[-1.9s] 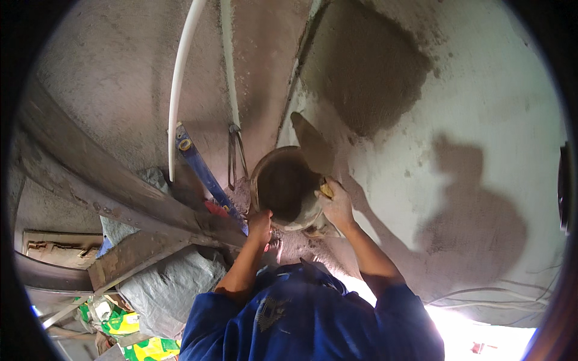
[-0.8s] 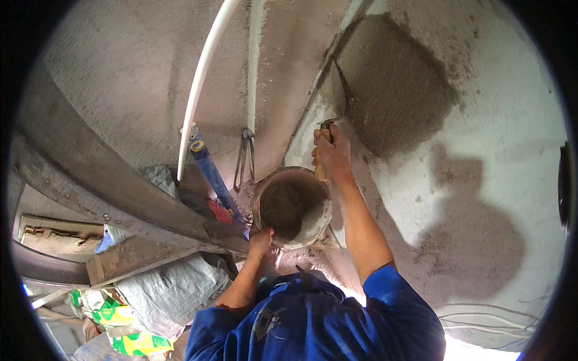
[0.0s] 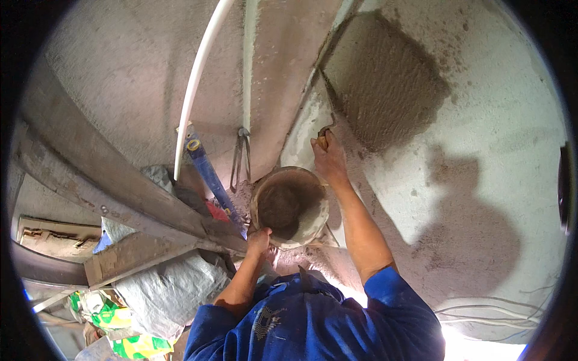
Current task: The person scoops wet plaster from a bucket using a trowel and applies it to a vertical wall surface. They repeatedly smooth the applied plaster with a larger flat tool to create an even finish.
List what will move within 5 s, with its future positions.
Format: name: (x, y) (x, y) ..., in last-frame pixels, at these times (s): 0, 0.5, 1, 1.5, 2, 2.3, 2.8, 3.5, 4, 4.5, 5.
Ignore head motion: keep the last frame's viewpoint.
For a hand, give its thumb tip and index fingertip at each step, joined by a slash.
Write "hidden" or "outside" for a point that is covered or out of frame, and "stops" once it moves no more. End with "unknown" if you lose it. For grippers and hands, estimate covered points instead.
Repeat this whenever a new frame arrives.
plaster bucket: (289, 207) (287, 202) (275, 219) (281, 221) (284, 218) (284, 216) (289, 211) (303, 198) (306, 201) (302, 202) (300, 179)
trowel with wooden handle: (330, 108) (324, 113) (307, 106) (325, 108) (341, 126) (347, 156) (316, 221) (329, 213) (325, 210) (300, 216) (316, 181)
left hand: (269, 233)/(267, 231) (267, 226)/(266, 229) (261, 240)/(260, 240) (264, 245)/(263, 242) (264, 241)/(263, 239) (264, 239)/(263, 237) (266, 232)/(264, 229) (275, 218)/(271, 200) (278, 219)/(275, 197) (275, 222)/(271, 202) (275, 206)/(271, 191)
right hand: (314, 140)/(324, 139) (309, 145)/(310, 141) (288, 129)/(288, 131) (301, 135)/(300, 135) (319, 156)/(320, 153) (327, 190)/(326, 184) (331, 251)/(335, 244) (358, 228)/(357, 224) (346, 216)/(345, 212) (319, 242)/(319, 229) (329, 222)/(335, 205)

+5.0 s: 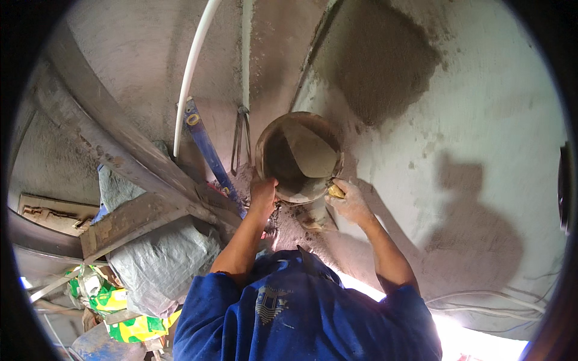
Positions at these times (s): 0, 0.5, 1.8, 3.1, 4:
plaster bucket: (299, 157) (294, 184) (287, 184) (296, 186) (307, 181)
trowel with wooden handle: (314, 157) (327, 94) (329, 76) (385, 116) (333, 184)
left hand: (274, 182)/(270, 168) (273, 212)/(270, 204) (268, 211)/(266, 211) (272, 207)/(273, 209) (280, 202)/(279, 204)
right hand: (327, 198)/(333, 182) (324, 124)/(325, 120) (326, 91)/(324, 94) (379, 137)/(379, 126) (354, 219)/(357, 200)

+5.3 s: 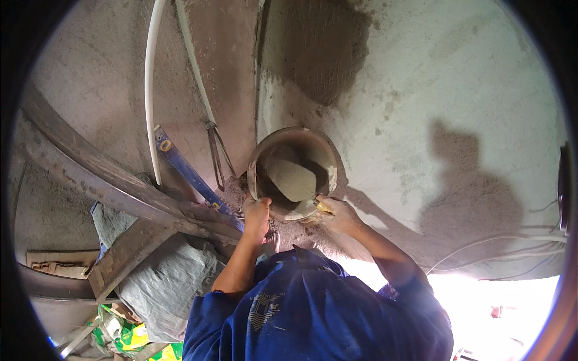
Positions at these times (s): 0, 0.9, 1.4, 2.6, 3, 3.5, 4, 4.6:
plaster bucket: (293, 173) (298, 181) (293, 183) (290, 169) (294, 164) (280, 162) (280, 171) (281, 186)
trowel with wooden handle: (296, 182) (333, 142) (363, 83) (316, 167) (308, 173) (304, 173) (306, 177) (305, 190)
left hand: (267, 200)/(262, 185) (275, 205)/(273, 202) (271, 207)/(271, 206) (269, 196)/(269, 193) (270, 192)/(263, 172) (255, 190)/(246, 167) (260, 198)/(249, 171) (261, 210)/(252, 187)
right hand: (319, 214)/(318, 195) (342, 173)/(343, 156) (355, 124)/(359, 104) (336, 199)/(332, 180) (305, 195)/(308, 186) (309, 190)/(312, 177) (314, 189)/(319, 183) (322, 203)/(324, 191)

